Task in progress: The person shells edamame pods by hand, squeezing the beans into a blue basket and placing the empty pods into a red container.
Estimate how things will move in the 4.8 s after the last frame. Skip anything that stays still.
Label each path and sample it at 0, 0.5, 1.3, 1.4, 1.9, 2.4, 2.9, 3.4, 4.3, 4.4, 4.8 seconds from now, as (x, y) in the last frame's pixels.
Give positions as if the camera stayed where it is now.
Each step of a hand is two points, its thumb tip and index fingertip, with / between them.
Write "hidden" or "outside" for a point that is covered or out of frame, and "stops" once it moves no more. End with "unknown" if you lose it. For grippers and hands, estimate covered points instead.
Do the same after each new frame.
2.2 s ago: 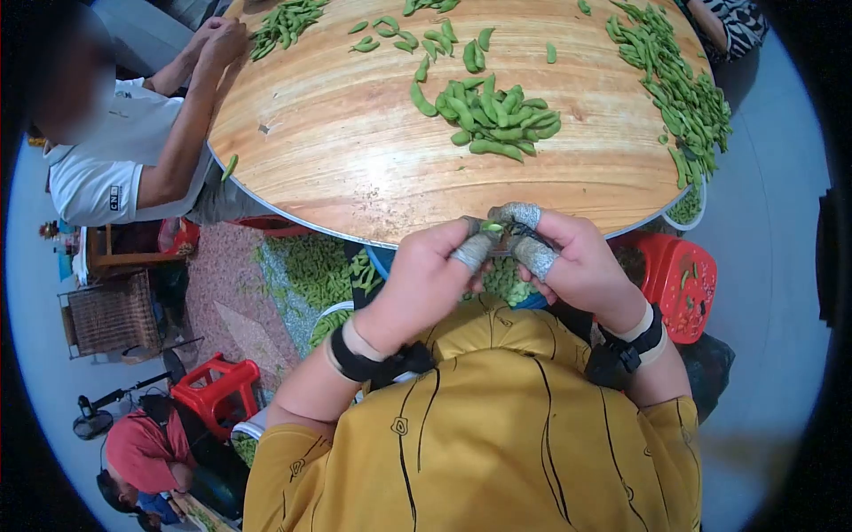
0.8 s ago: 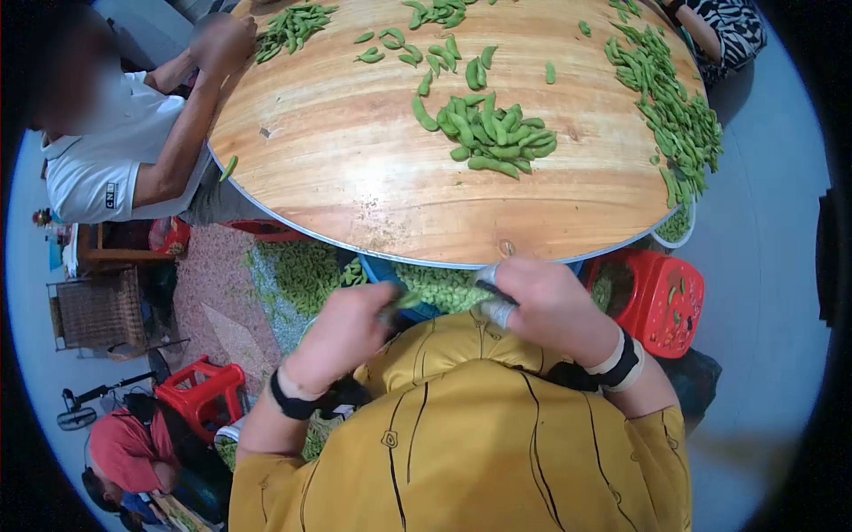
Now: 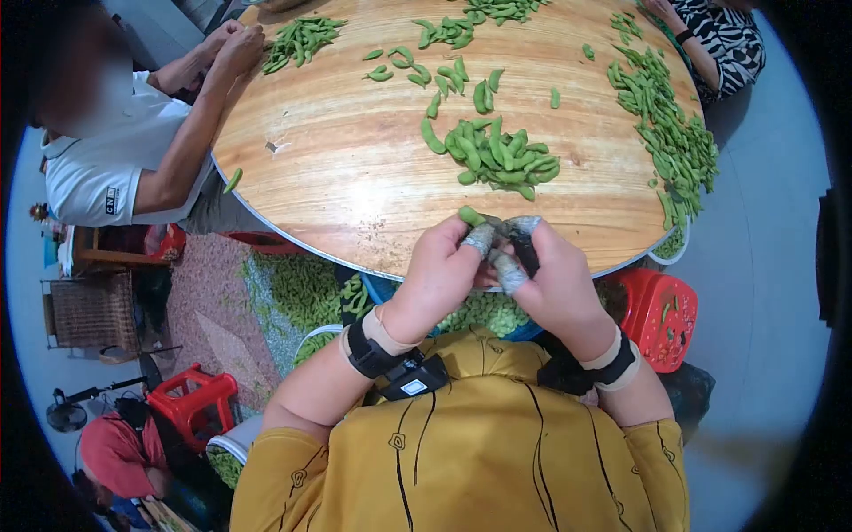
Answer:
green edamame pod: (473, 218) (512, 244) (508, 264) (509, 261) (502, 282) (496, 311) (495, 317) (512, 336) (497, 319) (495, 321) (488, 321)
left hand: (488, 236)/(501, 235) (500, 274)/(513, 282) (478, 289)/(483, 271) (465, 289)/(477, 270) (488, 297)/(504, 293) (474, 332)/(478, 321) (482, 330)/(487, 315) (503, 320)/(505, 330) (469, 328)/(476, 316) (477, 330)/(488, 329) (459, 316)/(471, 304)
right hand: (508, 263)/(516, 239) (536, 279)/(510, 259) (522, 280)/(496, 258) (529, 280)/(502, 263) (529, 290)/(515, 269) (511, 320)/(514, 301) (510, 318)/(503, 312) (521, 314)/(519, 317) (515, 317)/(516, 310) stops

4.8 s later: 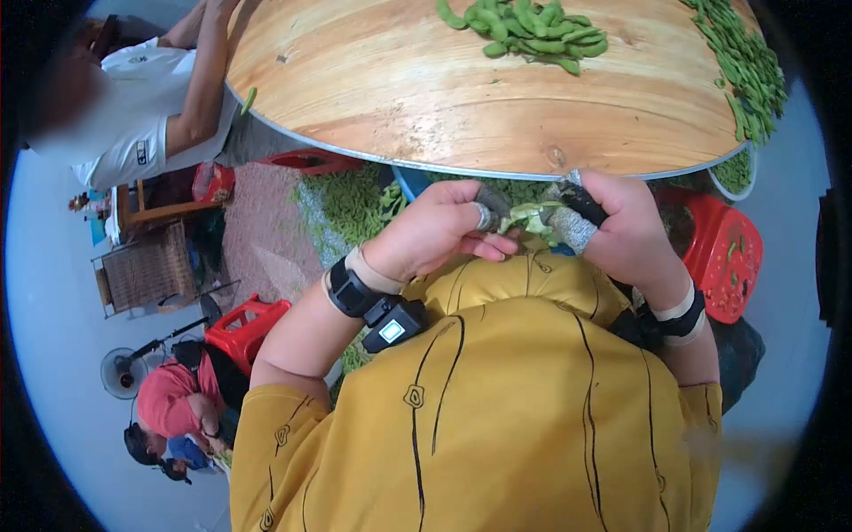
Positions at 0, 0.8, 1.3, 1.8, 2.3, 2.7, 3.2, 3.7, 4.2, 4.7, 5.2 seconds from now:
bunch of green edamame pods: (535, 29) (543, 30) (508, 51) (505, 52) (497, 49) stops
green edamame pod: hidden hidden hidden hidden (590, 112) (602, 133) (565, 124) (566, 169) (516, 207) (510, 196) (527, 201)
left hand: (495, 211)/(512, 200) (538, 40)/(553, 18) (496, 58)/(493, 39) (483, 57)/(486, 26) (569, 145)/(582, 140) (565, 155)/(574, 140) (534, 162)/(532, 131) (527, 192)/(548, 195) (502, 227)/(510, 236) (473, 210)/(501, 209) (497, 226)/(520, 218)
right hand: (557, 218)/(560, 202) (687, 217)/(695, 207) (681, 209)/(688, 196) (661, 192)/(647, 152) (631, 175)/(594, 109) (629, 164)/(593, 119) (592, 148)/(560, 118) (592, 180)/(577, 154) (539, 238)/(556, 203) (546, 225)/(563, 194) (543, 222)/(554, 192)

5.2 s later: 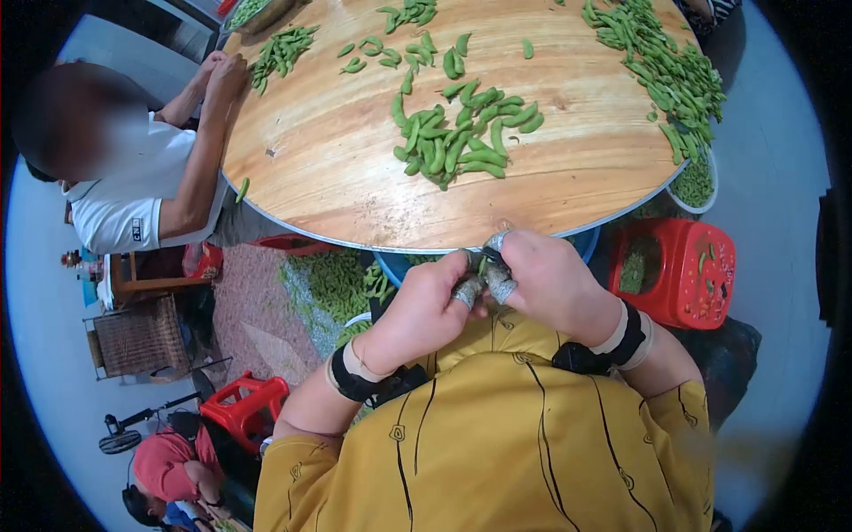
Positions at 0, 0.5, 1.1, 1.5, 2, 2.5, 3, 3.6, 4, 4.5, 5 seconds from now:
green edamame pod: (482, 269) (373, 291) hidden hidden hidden hidden hidden hidden hidden hidden hidden
green edamame pod: (497, 136) (497, 136) (497, 165) (475, 192) (504, 196) (502, 213) (518, 225) (500, 236) (498, 245) (491, 277) (476, 269)
left hand: (460, 292)/(478, 283) (365, 303)/(367, 287) (479, 193)/(492, 197) (453, 182)/(461, 172) (495, 223)/(500, 204) (496, 239)/(502, 222) (530, 245)/(526, 231) (495, 261)/(497, 264) (479, 276)/(500, 275) (456, 299)/(475, 288) (460, 281)/(472, 285)
right hand: (498, 283)/(502, 258) (509, 183)/(519, 169) (509, 185)/(516, 177) (508, 209)/(503, 203) (535, 226)/(506, 180) (549, 234)/(513, 197) (553, 236)/(521, 211) (525, 257)/(496, 230) (521, 264)/(528, 232) (499, 278)/(500, 258) (489, 277)/(490, 259)

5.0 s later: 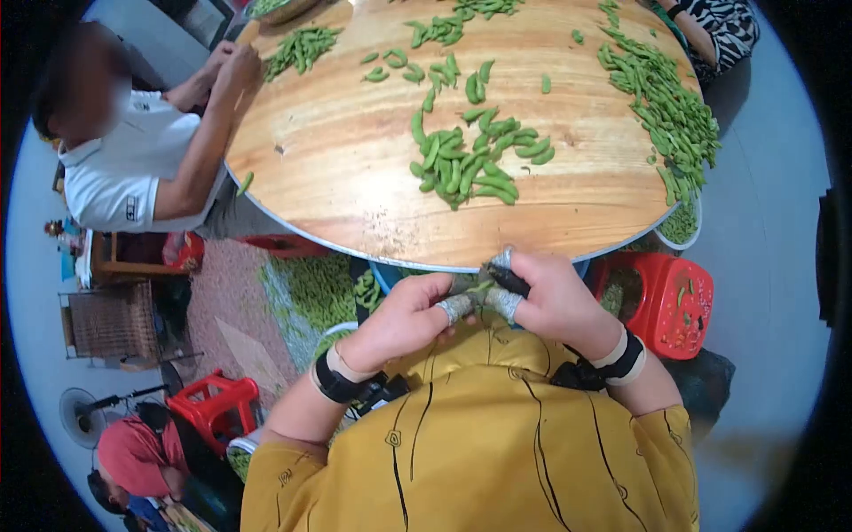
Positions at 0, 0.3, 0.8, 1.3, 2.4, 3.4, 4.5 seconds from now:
green edamame pod: (497, 184) (497, 184) (497, 184) (497, 184) (508, 222) (502, 250) (465, 293)
left hand: (468, 299)/(479, 304) (463, 293)/(468, 307) (491, 317)/(488, 328) (401, 302)/(385, 295) (504, 243)/(508, 243) (492, 267)/(506, 265) (448, 305)/(447, 308)
right hand: (497, 297)/(500, 280) (511, 285)/(511, 262) (494, 300)/(490, 296) (518, 194)/(528, 181) (542, 242)/(516, 227) (531, 263)/(512, 248) (503, 307)/(502, 290)

